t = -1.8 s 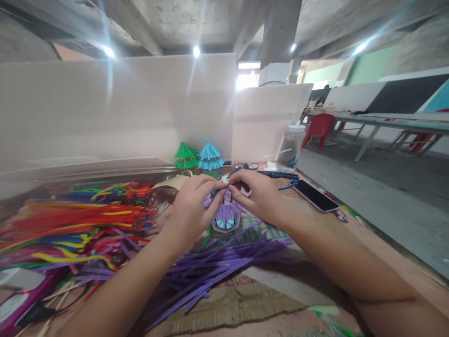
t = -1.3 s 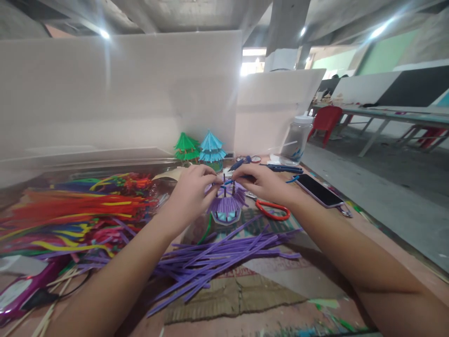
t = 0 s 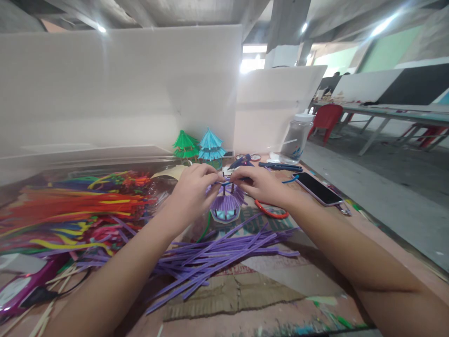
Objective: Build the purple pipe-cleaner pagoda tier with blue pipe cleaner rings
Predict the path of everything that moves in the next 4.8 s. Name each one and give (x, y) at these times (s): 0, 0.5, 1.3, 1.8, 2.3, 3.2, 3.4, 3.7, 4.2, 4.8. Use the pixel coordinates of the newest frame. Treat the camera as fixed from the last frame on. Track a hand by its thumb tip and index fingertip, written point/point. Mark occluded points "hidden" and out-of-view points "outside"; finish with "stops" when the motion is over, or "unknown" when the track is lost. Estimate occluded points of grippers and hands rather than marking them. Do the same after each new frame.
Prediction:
long blue pipe cleaner: (248, 182) (248, 182) (248, 182) (247, 183) (247, 183) (246, 183) (246, 183) (246, 183) (245, 184) (286, 185)

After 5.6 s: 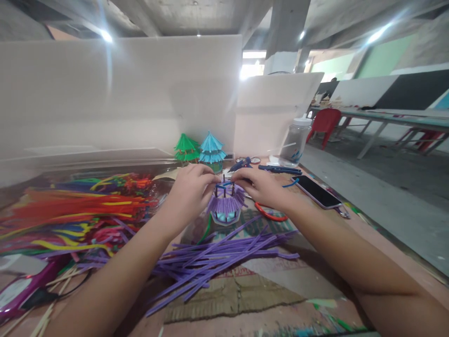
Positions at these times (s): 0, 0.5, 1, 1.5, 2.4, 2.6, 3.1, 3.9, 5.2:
long blue pipe cleaner: (247, 183) (247, 183) (247, 184) (247, 185) (247, 185) (247, 185) (246, 185) (290, 195) (226, 151)
left hand: (214, 183)/(219, 183) (219, 188)/(224, 187) (220, 188)/(224, 189) (220, 189)/(224, 189) (221, 189)/(225, 189) (221, 189)/(224, 189) (221, 190)/(224, 189) (230, 189)/(230, 187) (196, 160)/(196, 166)
right hand: (238, 181)/(231, 182) (238, 182)/(229, 185) (240, 186)/(233, 186) (240, 185)/(233, 187) (240, 187)/(233, 188) (239, 188)/(233, 188) (238, 187)/(233, 187) (235, 188)/(233, 188) (272, 186)/(267, 181)

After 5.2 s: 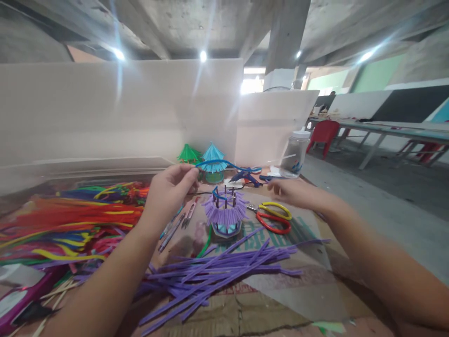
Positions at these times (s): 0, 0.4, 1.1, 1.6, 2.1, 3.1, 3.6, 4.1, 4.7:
long blue pipe cleaner: (228, 164) (231, 161) (218, 119) (241, 153) (244, 183) (244, 183) (244, 183) (244, 183) hidden
short blue pipe cleaner piece: hidden hidden hidden hidden (228, 195) (230, 195) (230, 196) (230, 194) (214, 180)
red and yellow scissors: (267, 214) (266, 214) (279, 186) (262, 216) (259, 216) (260, 217) (260, 218) (267, 214) (271, 211)
left hand: (199, 172)/(199, 178) (202, 170)/(198, 175) (185, 161)/(186, 164) (221, 186)/(216, 193) (224, 200)/(224, 203) (227, 198)/(224, 204) (227, 199)/(223, 204) (227, 198)/(224, 204) (212, 185)/(210, 184)
right hand: (273, 198)/(268, 192) (272, 217)/(255, 206) (272, 197)/(269, 185) (253, 225)/(254, 220) (258, 226)/(246, 220) (254, 232)/(242, 213) (255, 235)/(240, 217) unknown

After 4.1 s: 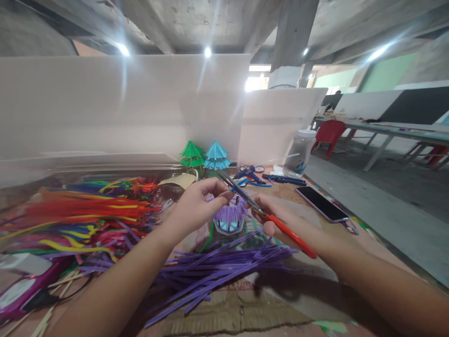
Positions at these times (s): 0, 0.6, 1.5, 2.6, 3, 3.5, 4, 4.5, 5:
short blue pipe cleaner piece: (234, 191) (218, 177) (218, 179) (216, 178) (224, 184) stops
blue hot glue gun: (246, 172) (246, 172) hidden (261, 166) (261, 180) stops
left hand: (231, 195)/(228, 201) (216, 181)/(214, 180) (217, 182)/(214, 186) (214, 182)/(212, 186) (221, 187)/(220, 189) stops

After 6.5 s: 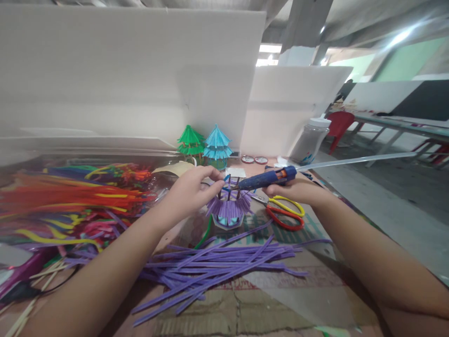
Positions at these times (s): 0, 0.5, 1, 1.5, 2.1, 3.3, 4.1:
short blue pipe cleaner piece: (227, 178) (227, 178) (227, 178) (222, 172) (219, 168) (222, 170) (224, 173)
blue hot glue gun: (270, 178) (270, 178) (271, 178) (273, 159) (246, 166) stops
left hand: (222, 183)/(222, 184) (222, 183)/(222, 184) (222, 183)/(222, 184) (219, 177)/(217, 180) (215, 173)/(212, 177) (219, 176)/(215, 181) (222, 179)/(218, 182)
right hand: (261, 190)/(266, 193) (260, 190)/(259, 187) (262, 190)/(260, 188) (268, 163)/(263, 176) (245, 171)/(246, 168) (252, 173)/(253, 168) (262, 165)/(262, 167)

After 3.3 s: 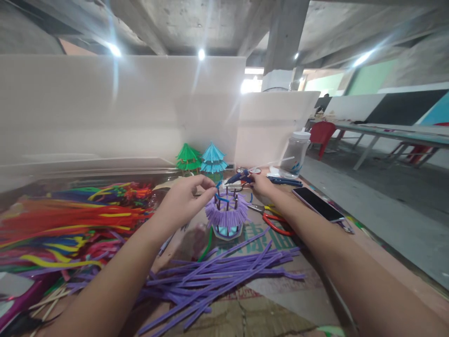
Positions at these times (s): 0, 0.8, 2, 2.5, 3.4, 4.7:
short blue pipe cleaner piece: (219, 183) (221, 186) (230, 190) (227, 201) (227, 201) (217, 197)
left hand: (217, 188)/(213, 193) (219, 191)/(216, 194) (219, 198)/(222, 198) (219, 199)/(222, 200) (219, 200)/(221, 200) (211, 198)/(217, 184)
right hand: (247, 183)/(248, 179) (255, 176)/(255, 177) (248, 182)/(246, 184) (235, 196)/(237, 198) (234, 198)/(234, 200) (251, 186)/(254, 190)

